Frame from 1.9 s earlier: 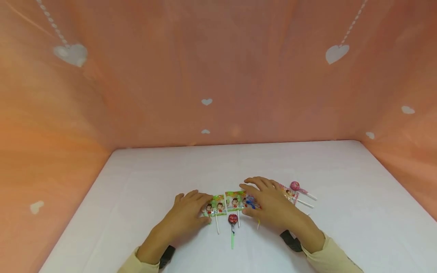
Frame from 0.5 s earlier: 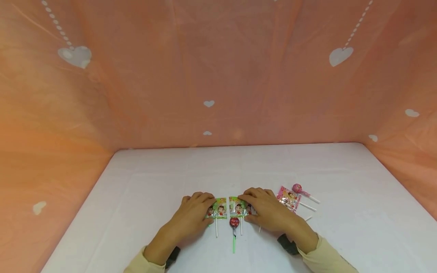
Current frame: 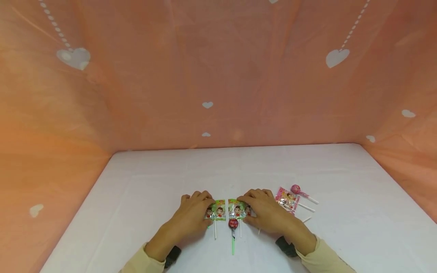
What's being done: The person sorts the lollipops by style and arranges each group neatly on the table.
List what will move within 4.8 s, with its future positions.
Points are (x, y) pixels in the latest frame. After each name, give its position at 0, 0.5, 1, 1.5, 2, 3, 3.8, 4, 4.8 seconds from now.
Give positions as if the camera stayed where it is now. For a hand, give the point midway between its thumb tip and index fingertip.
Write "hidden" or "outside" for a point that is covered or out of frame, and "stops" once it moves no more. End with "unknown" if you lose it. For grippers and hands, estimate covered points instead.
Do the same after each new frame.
green flat-wrapped lollipop: (215, 210) (216, 210) (217, 209) (217, 205) (218, 202) (192, 184) (189, 181) (191, 183) (188, 178)
left hand: (212, 214) (211, 215) (213, 211) (215, 209) (214, 205) (189, 186) (185, 183) (187, 186) (185, 181)

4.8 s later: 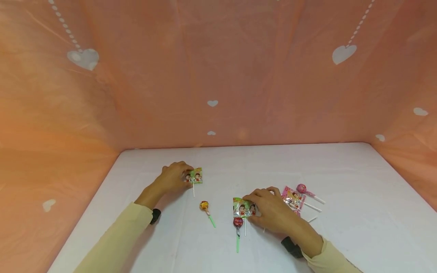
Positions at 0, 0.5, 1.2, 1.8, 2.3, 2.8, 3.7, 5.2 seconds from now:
green flat-wrapped lollipop: (244, 208) (244, 207) (244, 208) (243, 206) (244, 206) (244, 206) (244, 202) (226, 183)
right hand: (244, 209) (244, 209) (244, 209) (241, 207) (243, 208) (243, 208) (244, 204) (224, 186)

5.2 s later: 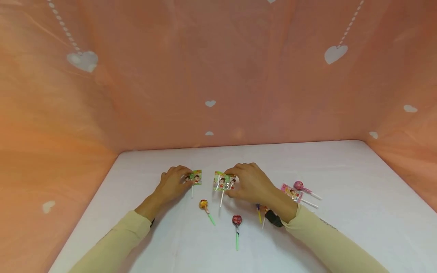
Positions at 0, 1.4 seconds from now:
green flat-wrapped lollipop: (225, 181) (210, 171)
right hand: (223, 184) (209, 174)

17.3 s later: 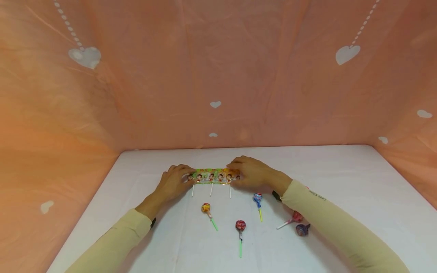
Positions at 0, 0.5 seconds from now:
right hand: (227, 176) (235, 174)

